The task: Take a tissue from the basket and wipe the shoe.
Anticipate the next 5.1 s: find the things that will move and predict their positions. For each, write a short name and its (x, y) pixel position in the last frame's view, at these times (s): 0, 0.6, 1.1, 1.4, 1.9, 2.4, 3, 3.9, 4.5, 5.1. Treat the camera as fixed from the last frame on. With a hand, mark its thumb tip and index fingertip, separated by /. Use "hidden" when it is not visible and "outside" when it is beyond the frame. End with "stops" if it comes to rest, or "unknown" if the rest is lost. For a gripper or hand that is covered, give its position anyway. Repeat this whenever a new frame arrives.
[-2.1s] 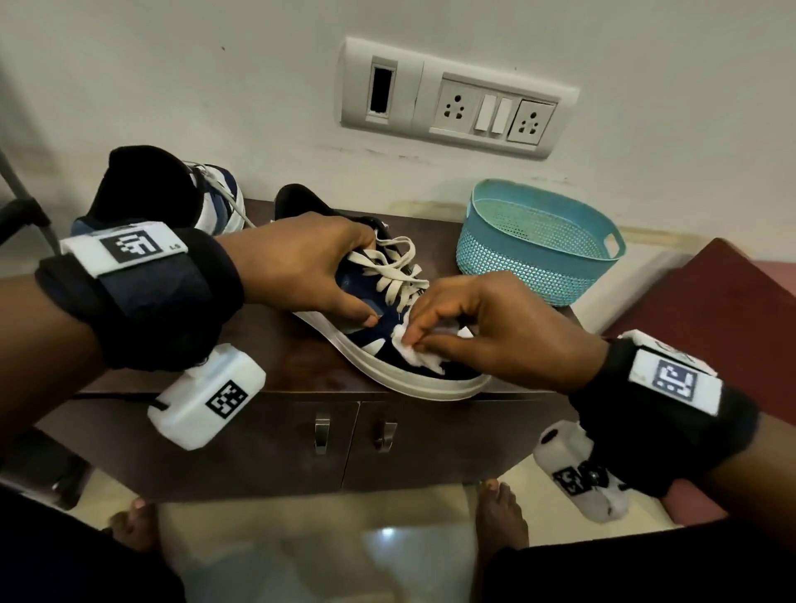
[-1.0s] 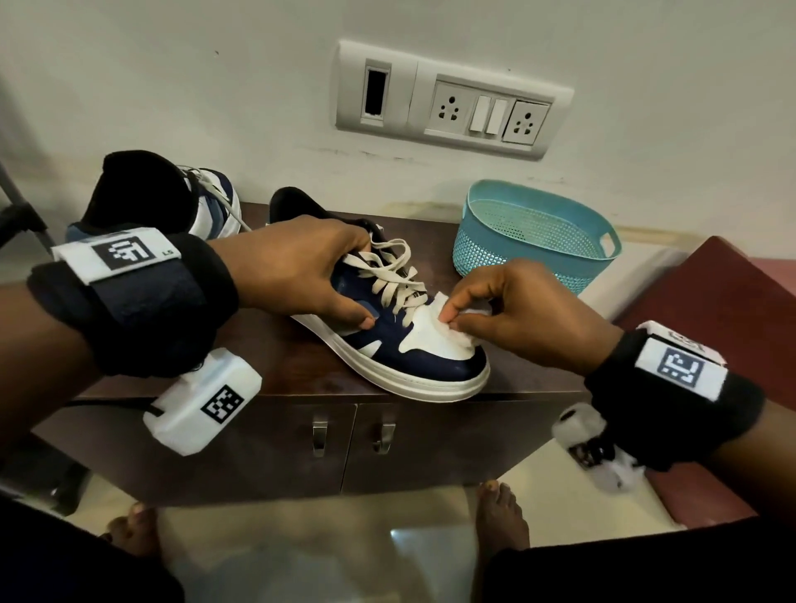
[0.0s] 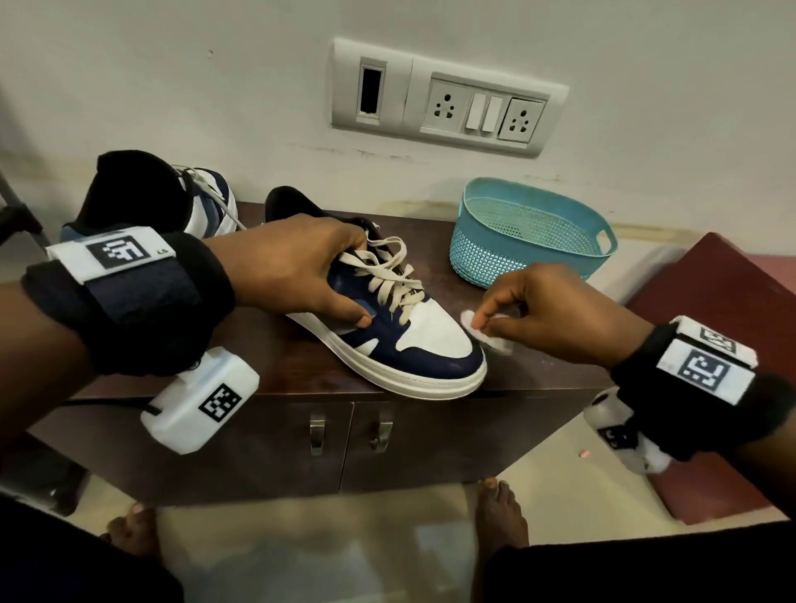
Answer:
navy and white sneaker: (369, 305) (371, 305) (369, 306) (367, 302) (363, 300) (360, 300) (357, 300) (375, 290) (378, 290) (381, 295)
white tissue: (481, 329) (447, 315) (429, 352) (460, 329) (477, 345) (394, 380) (450, 336) (477, 341) (459, 338) (462, 361)
left hand: (372, 319)/(353, 279) (375, 322)/(359, 282) (372, 321)/(357, 280) (375, 318)/(358, 277) (373, 318)/(352, 278) (367, 321)/(344, 281) (372, 325)/(354, 283) (356, 309)/(353, 250) (370, 352)/(364, 251) (370, 356)/(366, 255)
right hand: (485, 330)/(474, 330) (434, 303)/(425, 300) (422, 351)/(411, 348) (461, 332)/(453, 329) (489, 357)/(478, 354) (416, 393)/(407, 401) (462, 364)/(456, 362) (491, 333)/(480, 310) (458, 329)/(447, 320) (462, 348)/(453, 341)

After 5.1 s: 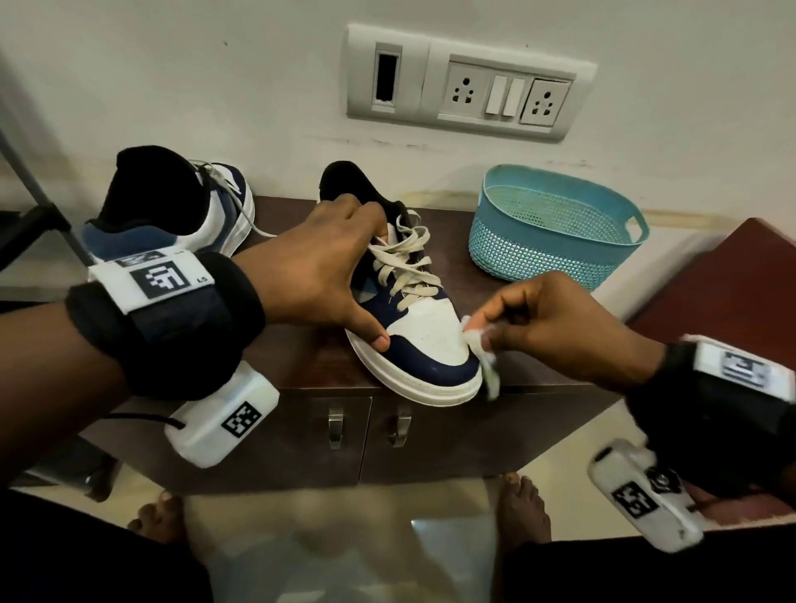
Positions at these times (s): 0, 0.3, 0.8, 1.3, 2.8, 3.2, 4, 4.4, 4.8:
white tissue: (483, 356) (463, 314) (451, 322) (441, 346) hidden (496, 348) (475, 329) (473, 389) (452, 332)
right hand: (482, 342)/(472, 335) (464, 309)/(455, 303) (454, 323)/(434, 322) (438, 346)/(420, 342) (433, 404)/(414, 408) (508, 356)/(505, 352) (485, 324)/(474, 312) (490, 394)/(481, 389) (470, 344)/(464, 339)

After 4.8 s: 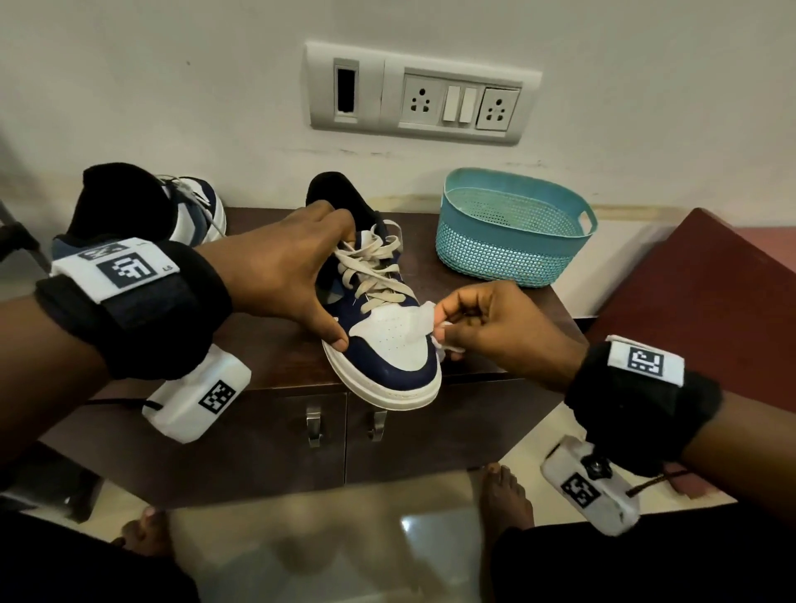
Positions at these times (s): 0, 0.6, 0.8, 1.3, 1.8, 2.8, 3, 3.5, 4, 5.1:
white tissue: (420, 326) (431, 317) (433, 363) (413, 288) (383, 259) (455, 235) (452, 240) (482, 252) (458, 241) (445, 259)
left hand: (345, 349)/(351, 253) (346, 346)/(353, 251) (341, 348)/(350, 252) (344, 291)/(347, 188) (389, 277)/(367, 275) (410, 235)/(415, 222) (408, 203)/(418, 199) (468, 213)/(453, 216) (423, 187)/(426, 209) (467, 223)/(449, 234)
right hand: (437, 336)/(432, 332) (445, 335)/(441, 329) (434, 375)/(430, 371) (445, 294)/(421, 261) (381, 277)/(367, 261) (497, 241)/(477, 239) (501, 227)/(463, 246) (475, 240)/(451, 246) (498, 226)/(471, 229) (493, 217)/(440, 228)

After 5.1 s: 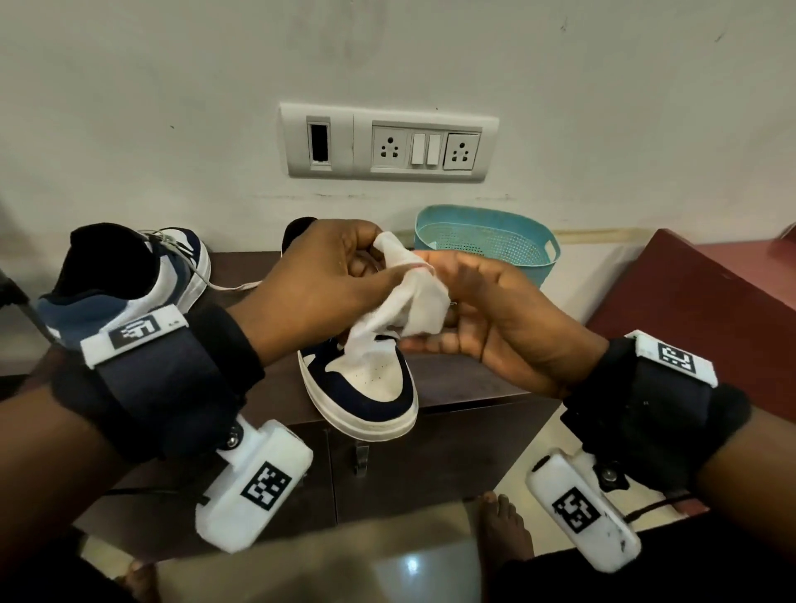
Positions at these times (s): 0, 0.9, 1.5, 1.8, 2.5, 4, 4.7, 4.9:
navy and white sneaker: (351, 342) (351, 342) (351, 331) (352, 329) (311, 337) (316, 331) (303, 334) (303, 334)
white tissue: (404, 298) (466, 295) (459, 305) (455, 301) (392, 389) (428, 330) (421, 335) (414, 324)
left hand: (421, 265)/(408, 275) (388, 288)/(383, 291) (354, 284)/(324, 265) (371, 289)/(348, 289) (299, 312)/(311, 292) (362, 330)/(309, 320) (214, 218)/(224, 197) (259, 261)/(246, 231)
right hand: (440, 261)/(401, 269) (468, 280)/(466, 288) (455, 288)/(457, 284) (448, 285)/(452, 281) (379, 375)/(363, 361) (418, 313)/(402, 306) (411, 321)/(395, 314) (408, 310)/(394, 303)

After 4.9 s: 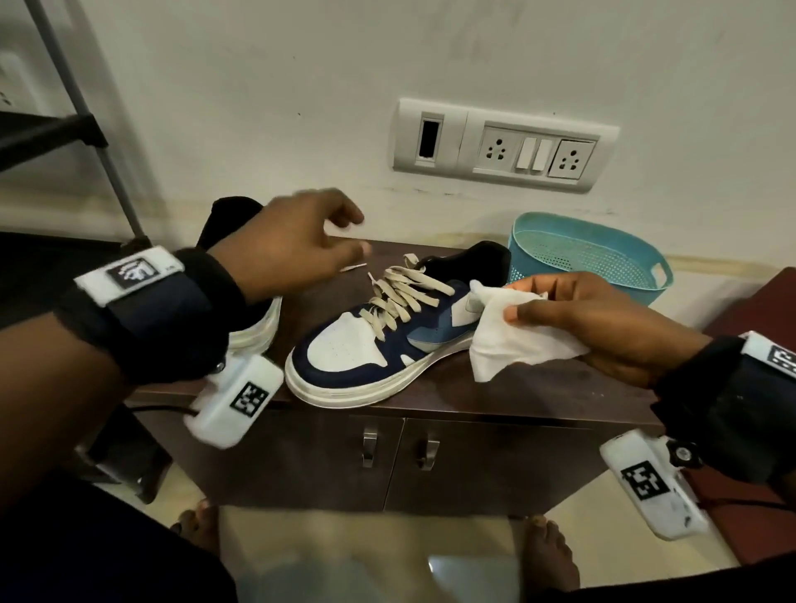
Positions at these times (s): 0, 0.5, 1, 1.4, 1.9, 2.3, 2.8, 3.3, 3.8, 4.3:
navy and white sneaker: (400, 323) (411, 319) (394, 299) (387, 303) (395, 283) (395, 286) (402, 285) (409, 290) (405, 299) (410, 298)
white tissue: (512, 331) (543, 291) (470, 272) (464, 275) (439, 292) (460, 283) (477, 260) (474, 255) (402, 253) (455, 228)
left hand: (373, 247)/(361, 218) (382, 407)/(386, 270) (361, 349)/(372, 280) (376, 362)/(377, 280) (393, 345)/(385, 261) (396, 346)/(381, 261) (397, 355)/(378, 260) (400, 366)/(382, 264) (402, 374)/(390, 264) (399, 373)/(385, 267)
right hand: (508, 315)/(494, 306) (538, 276)/(545, 264) (484, 289)/(470, 268) (467, 309)/(455, 278) (425, 315)/(420, 303) (466, 292)/(453, 281) (488, 270)/(475, 264) (474, 260)/(468, 237) (440, 274)/(429, 272) (480, 248)/(467, 244)

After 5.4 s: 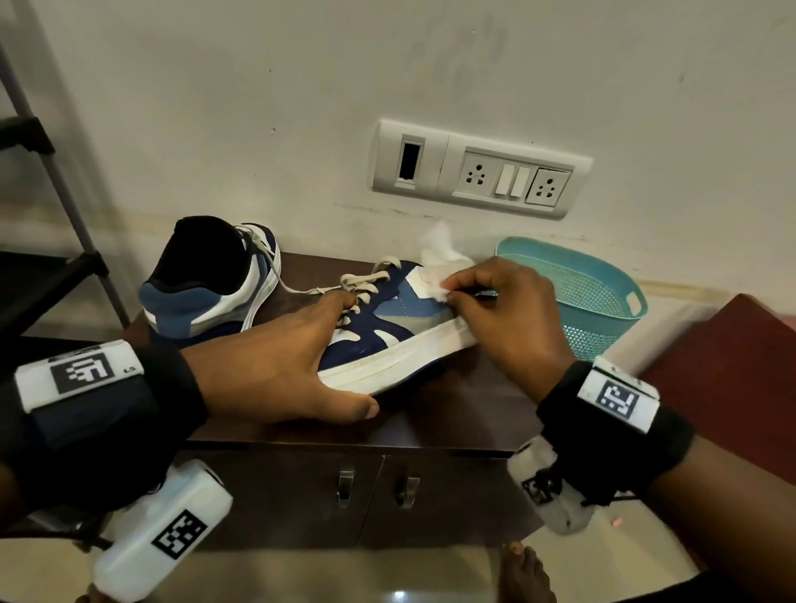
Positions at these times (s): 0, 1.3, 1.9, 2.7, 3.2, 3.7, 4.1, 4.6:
navy and white sneaker: (391, 327) (388, 321) (387, 320) (393, 324) (387, 321) (383, 319) (375, 315) (383, 314)
white tissue: (442, 262) (483, 284) (478, 309) (484, 293) (473, 290) (455, 307) (423, 314) (475, 298)
left hand: (381, 411)/(369, 297) (380, 403)/(363, 300) (378, 400)/(361, 300) (381, 413)/(368, 307) (371, 400)/(358, 294) (372, 394)/(352, 296) (372, 384)/(348, 300) (376, 384)/(351, 299)
right hand: (452, 296)/(443, 288) (488, 309)/(475, 292) (484, 313)/(470, 302) (495, 294)/(478, 294) (486, 289)/(467, 287) (464, 318)/(448, 307) (430, 327)/(416, 313) (484, 309)/(465, 298)

